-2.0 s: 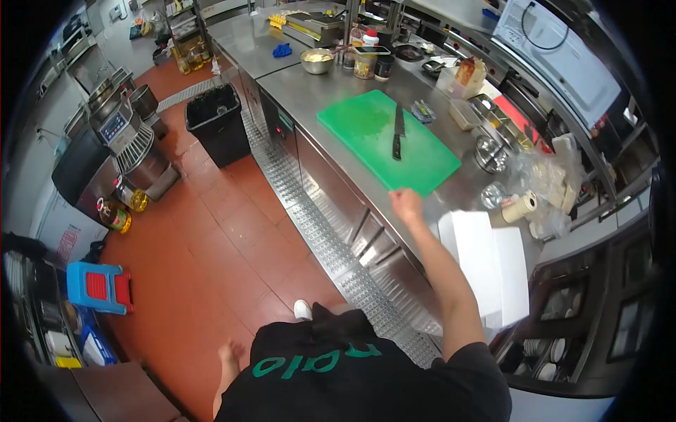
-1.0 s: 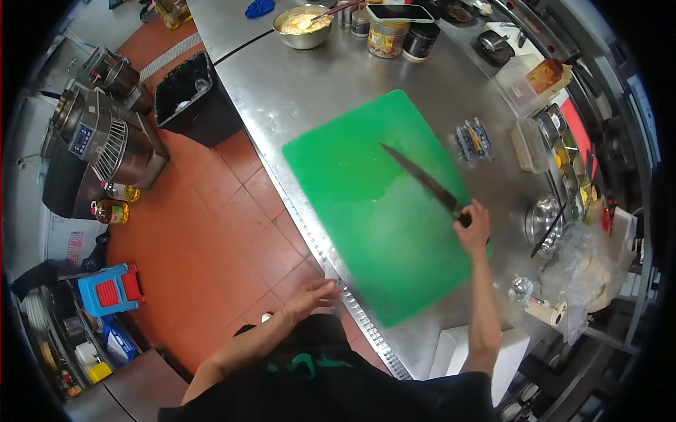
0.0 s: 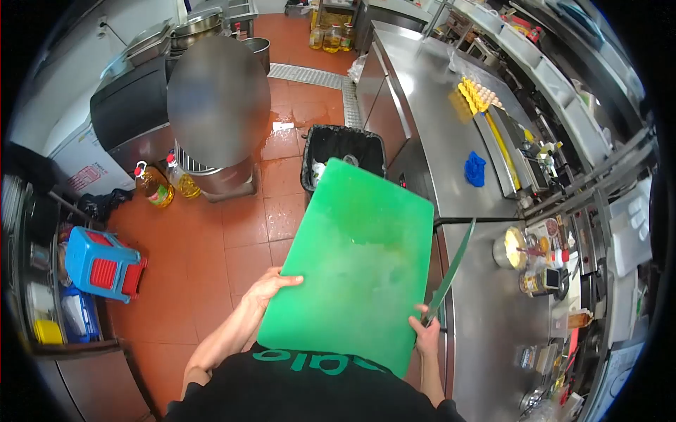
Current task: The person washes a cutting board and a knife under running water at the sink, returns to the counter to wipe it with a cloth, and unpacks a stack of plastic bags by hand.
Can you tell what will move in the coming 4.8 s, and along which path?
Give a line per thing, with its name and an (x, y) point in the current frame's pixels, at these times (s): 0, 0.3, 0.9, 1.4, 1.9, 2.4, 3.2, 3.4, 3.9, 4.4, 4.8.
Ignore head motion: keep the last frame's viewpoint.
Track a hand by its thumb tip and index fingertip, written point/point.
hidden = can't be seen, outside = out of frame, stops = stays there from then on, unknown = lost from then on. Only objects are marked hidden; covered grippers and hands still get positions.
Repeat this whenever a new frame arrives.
green cutting board: (357, 264) (316, 142) (307, 54) (300, 18) (270, 4) (258, 9) (244, 14) stops
black-handled chef's knife: (451, 272) (402, 106) (352, 19) outside outside outside outside outside stops
left hand: (303, 279)/(307, 272) (271, 143)/(277, 146) (278, 48)/(282, 53) (280, 14)/(283, 17) (257, 4)/(259, 6) (258, 6)/(259, 9) (218, 6)/(218, 8) (215, 9)/(215, 11) (226, 3)/(229, 2) outside outside
right hand: (409, 319)/(413, 312) (377, 164)/(381, 154) (344, 52)/(347, 50) (327, 9)/(327, 9) outside outside outside outside stops

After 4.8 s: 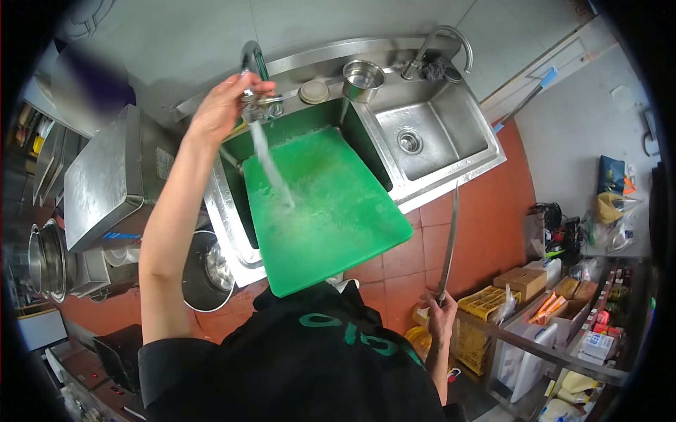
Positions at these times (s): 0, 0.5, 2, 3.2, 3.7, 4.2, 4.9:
black-handled chef's knife: (450, 248) (360, 227) (366, 245) (409, 232) (402, 226) (419, 255) (418, 254)
chrome gooseneck faucet: (251, 72) (253, 71) (264, 71) (261, 86) stops
left hand: (249, 71)/(258, 80) (249, 74)/(256, 81) (269, 71)/(273, 81) (311, 165)/(299, 153) (361, 177)/(351, 159) (304, 165)/(290, 155) (285, 169)/(288, 160)
right hand: (428, 293)/(428, 287) (382, 263)/(385, 263) (388, 291)/(394, 283) (405, 292)/(407, 287) (402, 276)/(402, 274) (415, 294)/(416, 291) (416, 307)/(417, 304)

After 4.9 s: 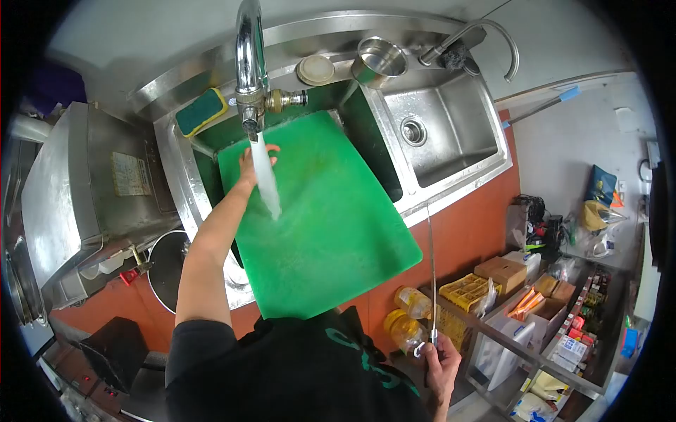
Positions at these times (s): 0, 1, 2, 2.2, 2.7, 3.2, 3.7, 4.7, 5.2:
green cutting board: (315, 216) (315, 216) (315, 216) (315, 216) (315, 216) (314, 247) outside (229, 418) (132, 385)
black-handled chef's knife: (433, 285) (438, 271) (439, 270) (437, 266) (446, 213) (479, 235) (439, 330) (117, 354) (72, 343)
left hand: (272, 160)/(276, 149) (337, 176)/(336, 154) (222, 90)/(234, 93) (255, 103)/(262, 103) (226, 334)/(226, 325) (343, 307)/(325, 293) outside outside (124, 397)/(127, 398)
right hand: (429, 343)/(429, 337) (431, 324)/(429, 317) (440, 334)/(438, 323) (437, 323)/(437, 313) (450, 265)/(452, 264) (481, 277)/(483, 276) (431, 354)/(434, 349) (127, 361)/(120, 355) (75, 354)/(72, 347)

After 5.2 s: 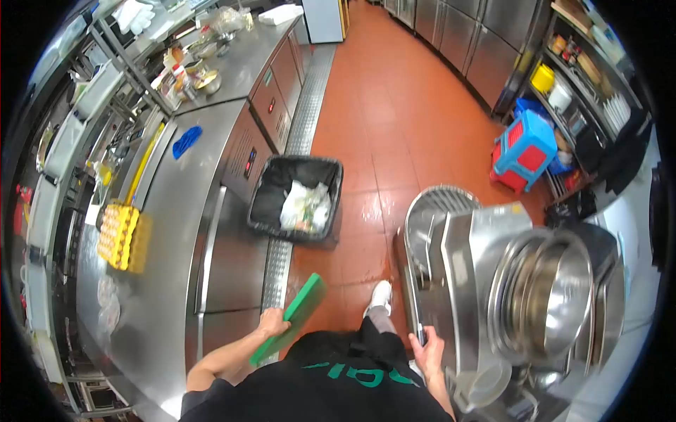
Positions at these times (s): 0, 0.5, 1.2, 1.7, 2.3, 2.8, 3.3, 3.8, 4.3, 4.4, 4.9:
green cutting board: (293, 314) (346, 95) (269, 42) (256, 65) (242, 61) stops
black-handled chef's knife: (418, 311) (432, 105) (380, 34) (301, 20) (245, 53) (240, 49) stops
blue cloth: (187, 140) (187, 140) (187, 140) (187, 140) (187, 140) (187, 140) (220, 114) (249, 37) (264, 29) (253, 34) (231, 44)
left hand: (286, 324)/(279, 318) (324, 67)/(324, 70) (256, 12)/(251, 17) (246, 59)/(245, 63) (237, 93)/(234, 98) (189, 130)/(175, 139) (226, 105)/(220, 106) (256, 29)/(243, 31) (259, 36)/(259, 39) (260, 35)/(260, 38) (266, 34)/(267, 38)
right hand: (411, 335)/(421, 330) (426, 133)/(430, 136) (378, 38)/(381, 39) (303, 19)/(306, 20) (257, 43)/(256, 41) (259, 54)/(245, 52) (251, 56)/(240, 54) (249, 32)/(246, 38) (261, 31)/(257, 28) (251, 35)/(247, 33) (236, 43)/(230, 44)

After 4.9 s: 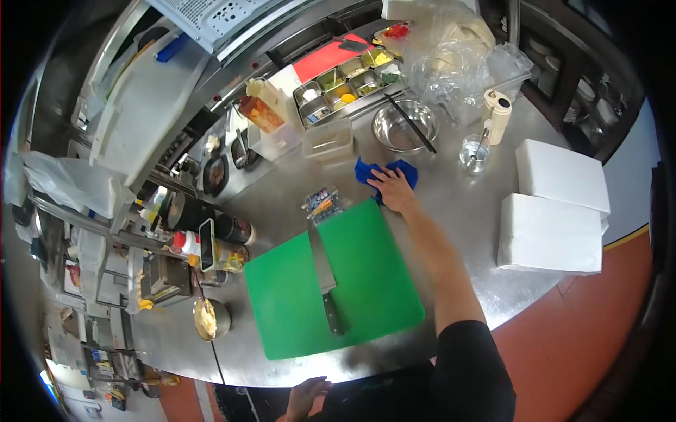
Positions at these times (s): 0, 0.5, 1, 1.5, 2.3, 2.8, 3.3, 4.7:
blue cloth: (384, 176) (449, 316) (451, 286) (434, 282) stops
white pack of plastic bags: (549, 235) (549, 235) (549, 235) (549, 235) (567, 359) (624, 318) (627, 292) (551, 57)
left hand: (321, 384)/(323, 380) (353, 362)/(359, 354) (468, 324)/(472, 298) (475, 337)/(466, 311) (492, 375)/(524, 357) unknown
right hand: (384, 198)/(371, 184) (467, 332)/(476, 308) (531, 251)/(544, 221) (541, 281)/(560, 240) unknown

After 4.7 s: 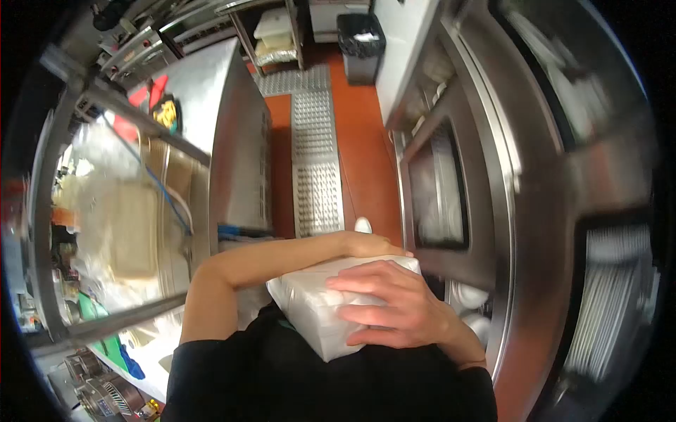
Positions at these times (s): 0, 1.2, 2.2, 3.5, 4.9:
white pack of plastic bags: (333, 306) outside (176, 3) (93, 62) (61, 108)
left hand: (411, 261)/(400, 265) outside (181, 3)/(189, 5) (98, 63)/(104, 64) (62, 119)/(68, 119)
right hand: (350, 342)/(343, 314) outside outside (93, 59)/(87, 68) (59, 105)/(58, 107)

